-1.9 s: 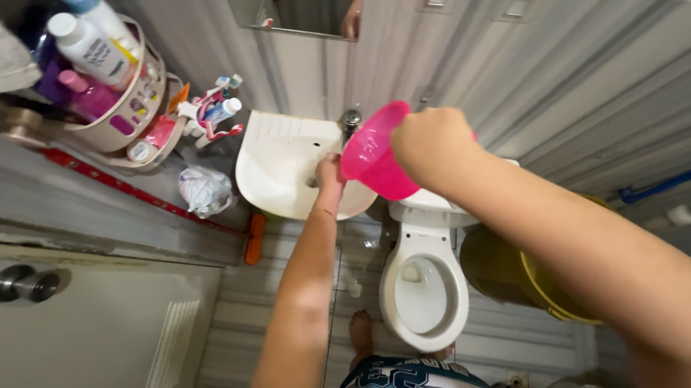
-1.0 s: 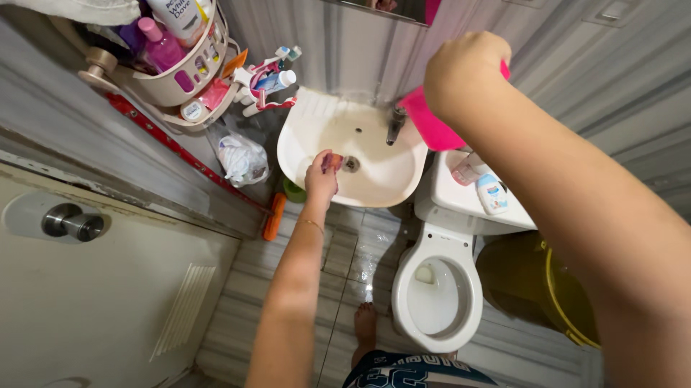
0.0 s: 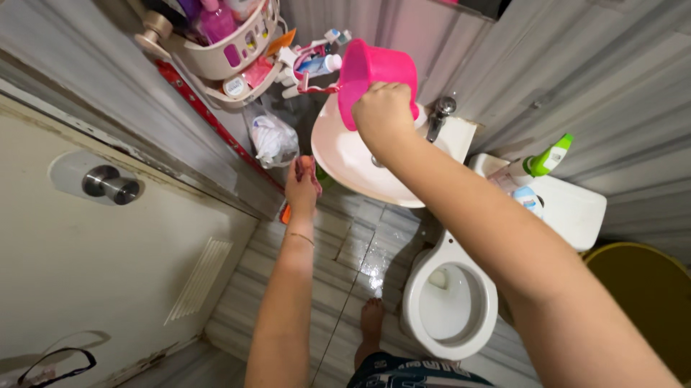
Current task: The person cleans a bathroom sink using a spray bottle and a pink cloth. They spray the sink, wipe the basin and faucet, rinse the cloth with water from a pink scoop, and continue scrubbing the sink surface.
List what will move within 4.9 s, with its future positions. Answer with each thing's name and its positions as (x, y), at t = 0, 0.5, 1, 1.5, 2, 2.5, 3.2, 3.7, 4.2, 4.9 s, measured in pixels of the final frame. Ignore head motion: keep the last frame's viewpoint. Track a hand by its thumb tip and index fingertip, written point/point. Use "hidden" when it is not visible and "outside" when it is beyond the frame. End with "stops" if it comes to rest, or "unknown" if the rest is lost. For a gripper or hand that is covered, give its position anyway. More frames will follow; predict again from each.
pink plastic water scoop: (376, 78) (443, 150) (413, 100) (554, 240) (649, 369) (603, 340) (531, 320) (644, 353) (591, 277) (528, 180)
small pink cloth: (308, 169) (319, 174) (349, 155) (374, 212) (454, 273) (554, 307) (510, 309) (494, 297) (476, 221) (386, 187)
left hand: (310, 168)/(301, 156) (319, 176)/(313, 162) (362, 152)/(355, 139) (380, 212)/(364, 202) (455, 279)/(451, 263) (557, 314)/(556, 299) (515, 310)/(509, 300) (497, 299)/(490, 284) (479, 220)/(480, 216) (386, 188)/(372, 172)
right hand: (379, 116)/(382, 111) (401, 160)/(403, 152) (374, 153)/(383, 142) (604, 309)/(596, 302) outside (589, 362)/(593, 358) (540, 340)/(538, 347) outside (635, 328)/(650, 330) (571, 200)/(571, 201)

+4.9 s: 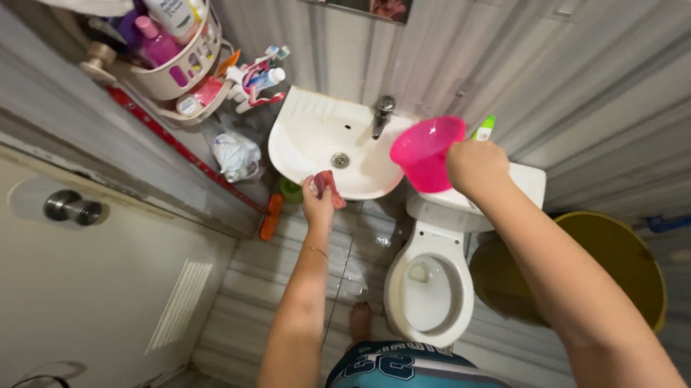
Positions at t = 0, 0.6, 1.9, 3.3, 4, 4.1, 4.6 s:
pink plastic water scoop: (428, 154) (380, 181) (288, 157) (430, 115) (371, 57) (394, 60) (617, 188)
small pink cloth: (328, 188) (333, 203) (276, 174) (348, 131) (331, 157) (331, 166) (349, 196)
left hand: (328, 189)/(313, 177) (333, 200)/(317, 201) (275, 175)/(273, 170) (342, 133)/(349, 126) (327, 152)/(326, 146) (327, 165)/(320, 157) (347, 196)/(333, 185)
right hand: (462, 163)/(464, 165) (407, 185)/(410, 187) (311, 146)/(314, 147) (386, 151)/(386, 143) (416, 104)/(416, 73) (446, 116)/(451, 82) (621, 266)/(622, 256)

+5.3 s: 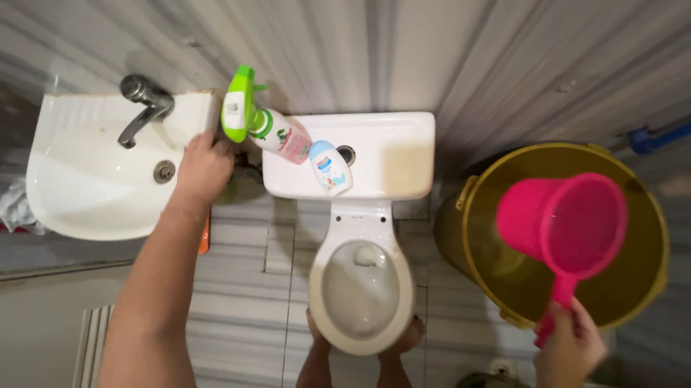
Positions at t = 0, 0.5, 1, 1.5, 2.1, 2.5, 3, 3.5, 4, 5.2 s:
pink plastic water scoop: (564, 226) (572, 247) (525, 245) (504, 255) (553, 236) (498, 253) (308, 222) (255, 199) (174, 192) outside
small pink cloth: hidden hidden hidden (267, 251) (232, 269) (228, 196) (227, 212) (258, 193) (233, 204) (69, 184)
left hand: (225, 158)/(227, 153) (216, 178)/(215, 173) (230, 229)/(226, 227) (261, 259)/(265, 249) (216, 267)/(213, 263) (215, 195)/(214, 183) (211, 217)/(212, 205) (257, 196)/(255, 183) (229, 202)/(225, 189) (63, 178)/(71, 172)
right hand: (561, 304)/(565, 294) (560, 308)/(562, 303) (530, 269)/(542, 275) (494, 250)/(498, 256) (526, 257)/(529, 258) (488, 271)/(489, 253) (359, 239)/(359, 227) (296, 212)/(298, 183) (226, 211)/(223, 175) outside

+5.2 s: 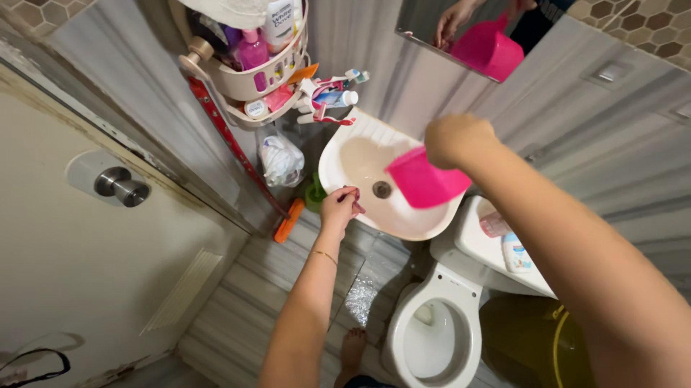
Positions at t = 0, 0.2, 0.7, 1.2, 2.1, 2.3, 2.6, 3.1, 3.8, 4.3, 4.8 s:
pink plastic water scoop: (428, 178) (430, 155) (433, 156) (397, 159) (513, 120) (524, 143) (495, 210) (529, 310) outside (581, 382) (581, 382)
small pink cloth: (352, 198) (347, 199) (342, 211) (372, 194) (432, 160) (378, 177) (363, 230) (435, 283) (516, 337) (463, 311) (403, 288)
small white bottle with light blue cap: (516, 252) (516, 252) (516, 252) (516, 252) (516, 252) (516, 252) (516, 252) (516, 252) (516, 252) (532, 272) (527, 267)
left hand: (354, 193)/(358, 192) (350, 192)/(353, 192) (346, 202)/(346, 200) (365, 182)/(362, 185) (435, 164)/(437, 157) (385, 174)/(386, 165) (368, 229)/(369, 219) (442, 283)/(440, 272) (521, 334)/(519, 320) (470, 308)/(460, 291) (408, 289)/(402, 270)
right hand: (447, 150)/(445, 148) (456, 136)/(455, 133) (471, 163)/(470, 161) (428, 192)/(427, 176) (520, 198)/(526, 177) (551, 226)/(549, 191) (524, 289)/(542, 267) (542, 379)/(559, 371) outside (526, 295)/(544, 282) (504, 279)/(531, 277)

